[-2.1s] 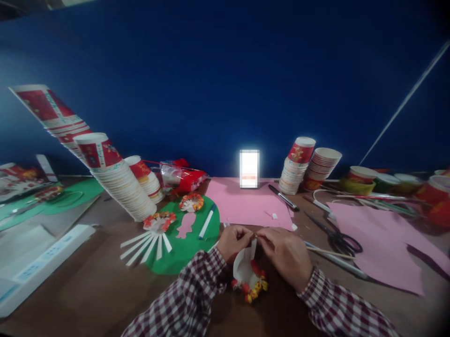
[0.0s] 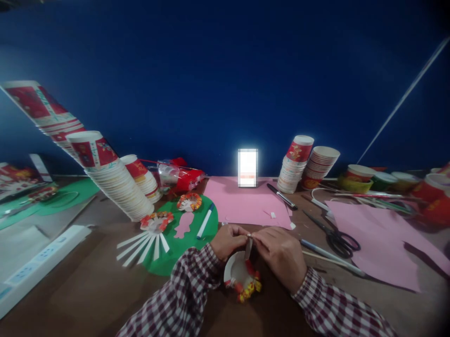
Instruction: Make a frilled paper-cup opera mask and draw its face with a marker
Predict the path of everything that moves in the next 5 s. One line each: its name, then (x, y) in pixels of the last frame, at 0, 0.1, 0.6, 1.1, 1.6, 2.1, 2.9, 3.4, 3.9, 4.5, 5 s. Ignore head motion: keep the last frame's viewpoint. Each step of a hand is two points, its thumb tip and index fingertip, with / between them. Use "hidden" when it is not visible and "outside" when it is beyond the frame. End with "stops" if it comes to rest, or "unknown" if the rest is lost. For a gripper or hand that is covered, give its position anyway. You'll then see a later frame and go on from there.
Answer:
frilled red and white paper cup: (243, 274) (245, 275) (244, 276) (244, 273) (248, 274) (245, 273) (249, 274) (252, 270) (248, 267) stops
thin wooden stick: (314, 256) (314, 255) (312, 266) (315, 258) (315, 253) (316, 254) (314, 254) (316, 254) (314, 260) (314, 260) (316, 255)
left hand: (252, 241)/(251, 239) (252, 237)/(251, 239) (254, 233)/(252, 239) (255, 237)/(251, 233) (255, 239)/(247, 221) (254, 232)/(251, 241) (253, 234)/(250, 244) (253, 237)/(252, 238) (253, 240)/(246, 229) (255, 242)/(249, 231) (254, 234)/(250, 231)

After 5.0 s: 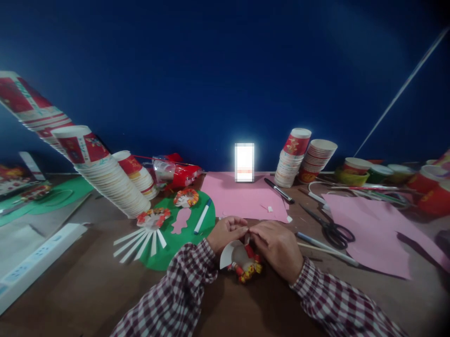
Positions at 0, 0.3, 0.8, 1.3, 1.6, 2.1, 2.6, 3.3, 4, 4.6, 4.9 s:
frilled red and white paper cup: (241, 259) (243, 255) (247, 260) (248, 256) (251, 253) (250, 254) (250, 252) (250, 255) (250, 257) (247, 258) (246, 254)
left hand: (250, 228)/(246, 225) (250, 230)/(244, 223) (250, 235)/(244, 225) (250, 238)/(243, 225) (249, 227)/(250, 229) (251, 234)/(254, 233) (248, 227)/(248, 241) (251, 231)/(251, 235) (250, 233)/(251, 236) (251, 241)/(253, 231) (248, 231)/(248, 228)

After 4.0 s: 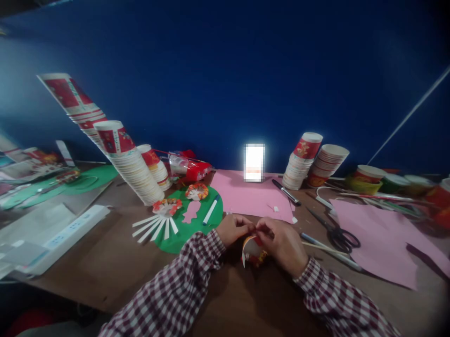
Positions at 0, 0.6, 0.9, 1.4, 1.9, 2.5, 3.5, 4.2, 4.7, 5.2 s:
frilled red and white paper cup: (254, 250) (251, 251) (250, 247) (251, 240) (253, 241) (253, 240) (253, 246) (250, 254) (245, 254) (243, 257)
thin wooden stick: (315, 246) (314, 243) (313, 242) (315, 259) (316, 256) (322, 251) (319, 254) (316, 254) (315, 255) (315, 260)
left hand: (255, 228)/(256, 232) (256, 235)/(258, 227) (253, 227)/(253, 225) (243, 209)/(251, 218) (253, 224)/(255, 223) (251, 220)/(254, 222) (252, 228)/(257, 231) (254, 229)/(258, 225) (253, 232)/(258, 232) (254, 226)/(256, 229)
right hand: (259, 233)/(258, 232) (261, 230)/(256, 227) (260, 233)/(256, 229) (258, 228)/(258, 227) (260, 227)/(256, 227) (261, 227)/(259, 224) (263, 224)/(256, 221) (262, 225)/(254, 221) (263, 225)/(255, 219) (262, 226)/(253, 223)

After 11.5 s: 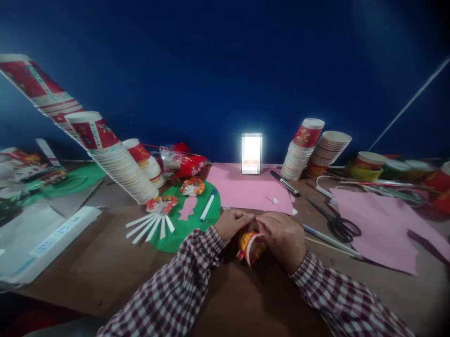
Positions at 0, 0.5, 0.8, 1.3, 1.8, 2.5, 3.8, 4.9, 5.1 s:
left hand: (254, 215)/(251, 229) (254, 217)/(254, 224) (255, 219)/(254, 220) (256, 219)/(251, 211) (254, 215)/(256, 225) (253, 220)/(254, 224) (255, 221)/(253, 218) stops

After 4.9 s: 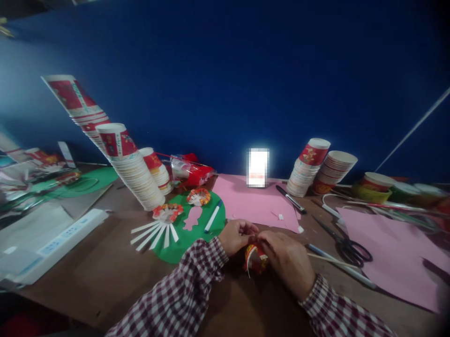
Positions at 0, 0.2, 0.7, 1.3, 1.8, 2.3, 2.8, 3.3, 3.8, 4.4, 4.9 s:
frilled red and white paper cup: (256, 258) (257, 258) (258, 255) (258, 252) (254, 252) (249, 250) (252, 249) (251, 243) (264, 244) (268, 255) (269, 268)
thin wooden stick: (321, 257) (322, 258) (337, 257) (332, 260) (326, 261) (324, 261) (323, 258) (321, 257) (334, 259) (329, 254) (329, 254)
left hand: (261, 240)/(258, 233) (261, 240)/(257, 233) (255, 224)/(258, 233) (252, 245)/(253, 230) (254, 252)/(254, 233) (250, 238)/(251, 237) (256, 237)/(260, 236) (252, 230)/(249, 235) (259, 227)/(259, 233) (261, 239)/(267, 236) (270, 267)/(271, 255)
right hand: (263, 241)/(260, 242) (264, 240)/(260, 242) (271, 239)/(270, 236) (265, 245)/(262, 230) (259, 255)/(259, 239) (259, 254)/(256, 240) (260, 248)/(257, 235) (263, 249)/(255, 236) (273, 234)/(270, 219) (276, 232)/(273, 230) (274, 232)/(274, 228)

